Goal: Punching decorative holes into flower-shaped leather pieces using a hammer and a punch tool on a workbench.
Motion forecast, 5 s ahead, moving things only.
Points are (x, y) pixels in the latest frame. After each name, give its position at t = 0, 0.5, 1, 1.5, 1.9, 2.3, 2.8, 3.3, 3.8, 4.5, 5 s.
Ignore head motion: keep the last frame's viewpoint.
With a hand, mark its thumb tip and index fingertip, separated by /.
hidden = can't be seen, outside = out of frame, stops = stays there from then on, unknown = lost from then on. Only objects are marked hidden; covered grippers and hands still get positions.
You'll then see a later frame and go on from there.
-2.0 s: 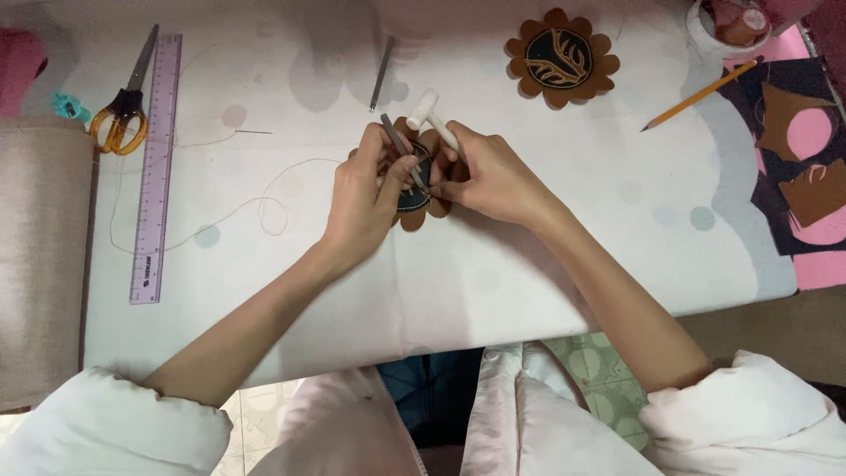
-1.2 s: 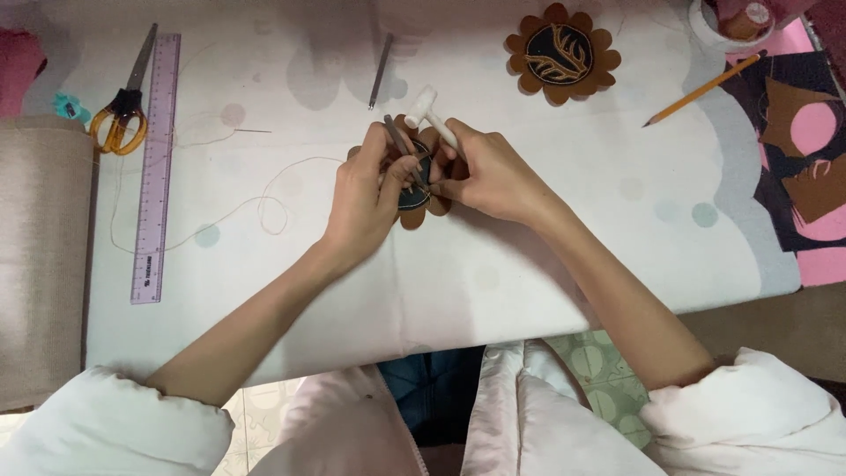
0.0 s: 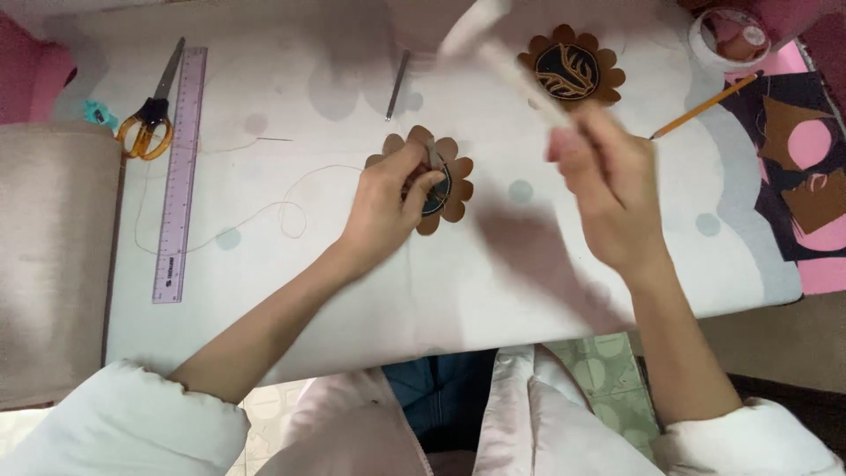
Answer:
white mallet: (518, 77) (487, 166) (620, 75) (510, 139) (630, 72) (501, 181) (598, 106) (503, 143) (495, 167) (528, 123) (528, 102)
metal punch tool: (434, 159) (440, 170) (438, 164) (436, 165) (441, 161) (441, 164) (439, 168) (441, 168) (441, 166) (439, 167) (390, 135)
left hand: (429, 172)/(419, 185) (427, 177)/(423, 189) (427, 177)/(427, 187) (445, 180)/(431, 190) (450, 182)/(430, 187) (451, 188)/(434, 190) (448, 184)/(432, 188) (449, 186)/(434, 181) (446, 184)/(431, 187) (446, 183)/(429, 183) (390, 141)/(398, 144)
right hand: (562, 130)/(558, 161) (536, 208)/(569, 215) (636, 177)/(624, 203) (560, 189)/(574, 212) (612, 178)/(599, 207) (541, 217)/(569, 246) (602, 191)/(594, 222) (540, 202)/(559, 219) (533, 213)/(561, 242) (558, 184)/(574, 224) (536, 152)/(523, 206)

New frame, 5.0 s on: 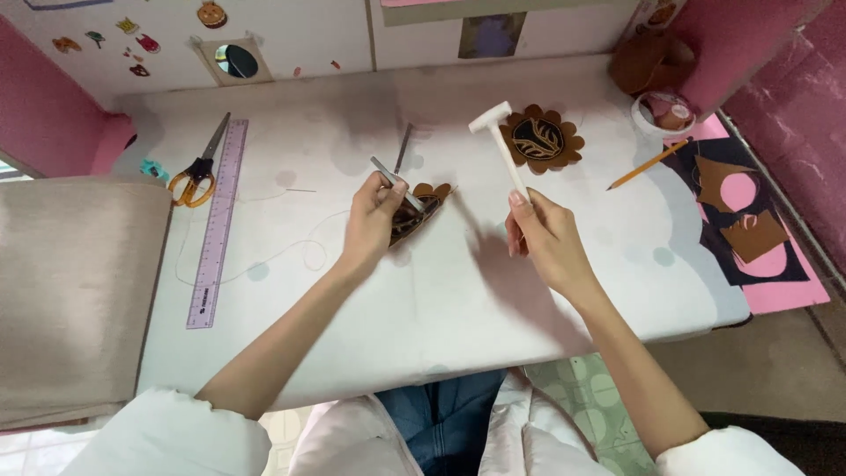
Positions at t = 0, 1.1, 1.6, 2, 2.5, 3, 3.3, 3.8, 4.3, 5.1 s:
white mallet: (506, 155) (487, 192) (481, 205) (568, 142) (534, 154) (460, 168) (438, 174) stops
metal punch tool: (397, 184) (437, 204) (438, 206) (399, 184) (391, 179) (435, 208) (430, 209) (417, 201) stops
left hand: (396, 188)/(403, 191) (441, 220)/(432, 216) (441, 218)/(431, 224) (406, 185)/(398, 200) (390, 179)/(396, 183) (435, 226)/(425, 223) (434, 224)/(422, 222) (428, 215)/(414, 218) (421, 222)/(428, 214) (428, 227)/(433, 220)
right hand: (514, 191)/(507, 235) (524, 224)/(542, 242) (513, 234)/(541, 258) (593, 196)/(617, 238) (562, 197)/(569, 241) (451, 234)/(478, 225) (441, 233)/(461, 223) (441, 229)/(459, 221) (441, 234)/(460, 222) (441, 236)/(459, 221)

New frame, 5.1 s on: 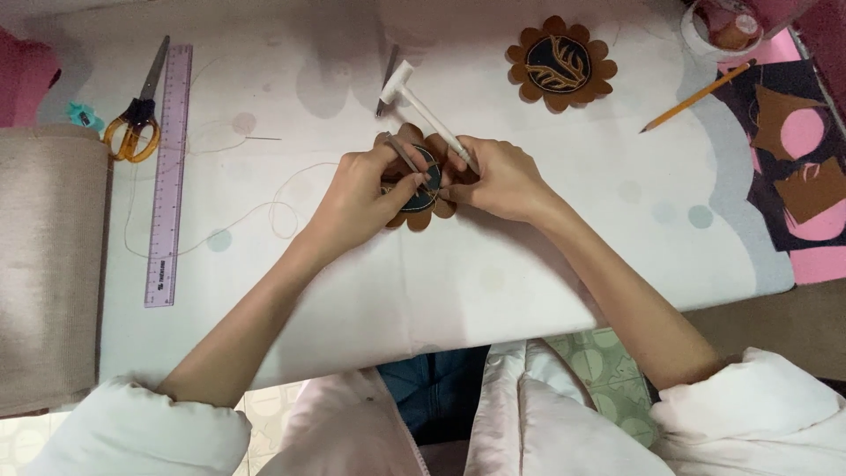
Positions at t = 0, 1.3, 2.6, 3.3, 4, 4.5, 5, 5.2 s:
white mallet: (427, 115) (427, 116) (583, 63) (473, 167) (585, 113) (646, 77) (614, 89) (495, 159)
metal punch tool: (408, 160) (415, 157) (434, 168) stops
left hand: (419, 185)/(426, 176) (425, 176)/(419, 182) (416, 176)/(420, 192) (414, 182)/(410, 190) (432, 184)/(435, 177) (410, 179)/(407, 196) (416, 176)/(420, 192) (416, 180)/(424, 198)
right hand: (437, 194)/(459, 175) (440, 195)/(459, 178) (624, 151)/(622, 209) (520, 202)/(552, 223) (583, 205)/(597, 225) (627, 191)/(609, 203) (614, 176)/(599, 195) (572, 209)/(577, 203)

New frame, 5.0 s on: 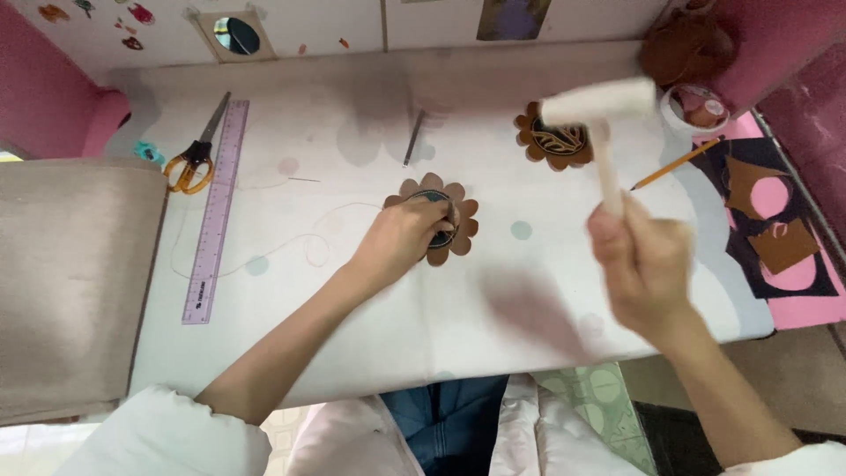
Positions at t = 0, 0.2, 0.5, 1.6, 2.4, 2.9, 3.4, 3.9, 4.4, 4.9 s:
white mallet: (605, 156) (507, 206) (586, 174) (515, 188) (551, 161) (553, 160) (469, 165) (457, 170) stops
metal punch tool: (451, 212) (451, 212) (451, 209) (451, 215) (446, 210) (394, 162) (444, 208) (439, 211) (426, 197) (429, 202)
brown leather flower with black center: (431, 218) (431, 218) (431, 218) (431, 218) (431, 218) (414, 202) (429, 226) stops
left hand: (436, 219)/(439, 232) (437, 222)/(443, 238) (440, 221)/(443, 229) (434, 225)/(436, 240) (435, 216)/(443, 230) (410, 173)/(415, 177) (446, 225)/(438, 229) (449, 229)/(429, 240) (443, 217)/(438, 216) (447, 220)/(448, 217)
right hand: (608, 223)/(596, 239) (573, 251)/(577, 246) (610, 230)/(609, 207) (551, 235)/(562, 235) (585, 210)/(619, 246) (584, 208)/(611, 254) (468, 240)/(492, 226) (454, 239)/(481, 229) stops

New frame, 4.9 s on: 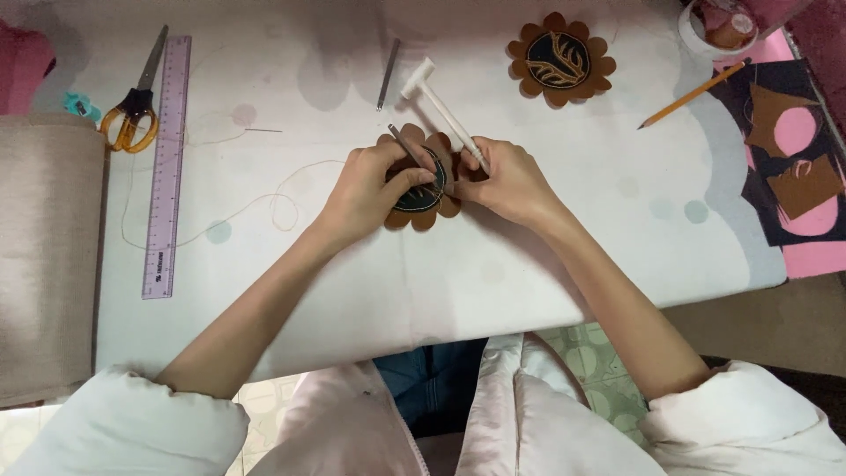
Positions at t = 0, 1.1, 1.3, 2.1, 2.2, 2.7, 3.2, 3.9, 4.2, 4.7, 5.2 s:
white mallet: (443, 111) (441, 111) (441, 110) (501, 106) (572, 72) (552, 133) (503, 158) (634, 74) (553, 113) (637, 83) (560, 73)
metal punch tool: (408, 151) (411, 151) (412, 151) (436, 165) (436, 162) (441, 164) (448, 163) (446, 166) (449, 166) (445, 169) (400, 124)
left hand: (430, 171)/(431, 168) (428, 172)/(431, 167) (429, 171)/(430, 170) (445, 180)/(431, 188) (434, 176)/(429, 193) (436, 175)/(425, 197) (442, 175)/(435, 192) (434, 173)/(426, 193) (452, 186)/(444, 180) (432, 178)/(428, 202) (431, 150)/(430, 149)
right hand: (446, 189)/(474, 175) (446, 189)/(474, 177) (446, 190)/(473, 176) (548, 149)/(555, 197) (602, 153)/(611, 212) (596, 199)/(601, 221) (567, 210)/(575, 208) (651, 211)/(630, 206) (581, 203)/(576, 190) (645, 189)/(629, 201) (602, 126)/(578, 192)

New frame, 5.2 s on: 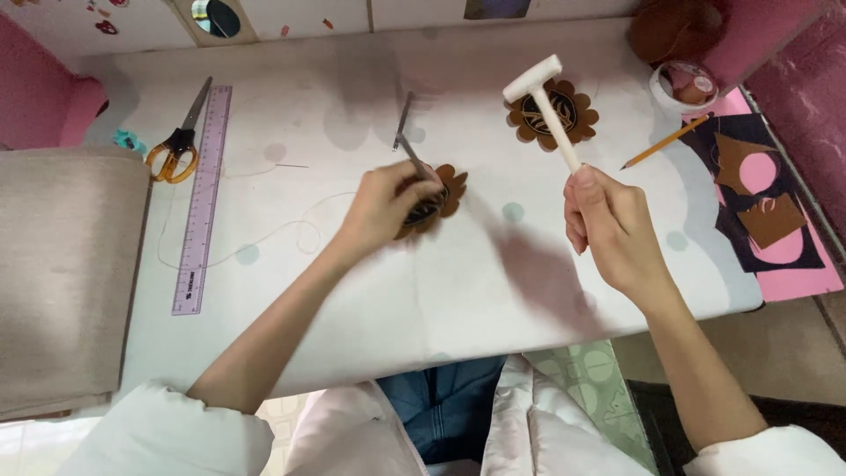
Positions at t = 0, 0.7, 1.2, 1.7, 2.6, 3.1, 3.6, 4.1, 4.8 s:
white mallet: (553, 122) (465, 135) (456, 135) (456, 140) (485, 125) (557, 145) (522, 174) (510, 184) (697, 125)
metal punch tool: (415, 161) (437, 190) (433, 189) (428, 188) (452, 193) (454, 195) stops
left hand: (442, 184)/(440, 184) (446, 211)/(439, 214) (438, 205)/(425, 215) (442, 204)/(442, 204) (462, 213)/(446, 219) (430, 221)/(447, 220) (438, 230)/(445, 216) (464, 213)/(453, 204) (459, 214)/(446, 207)
right hand: (589, 164)/(571, 219) (457, 214)/(477, 200) (451, 218)/(466, 201) (454, 219)/(466, 201) (505, 173)/(501, 194) (599, 198)/(621, 241) (565, 218)/(585, 223) (548, 226)/(566, 235) (640, 193)/(651, 237)

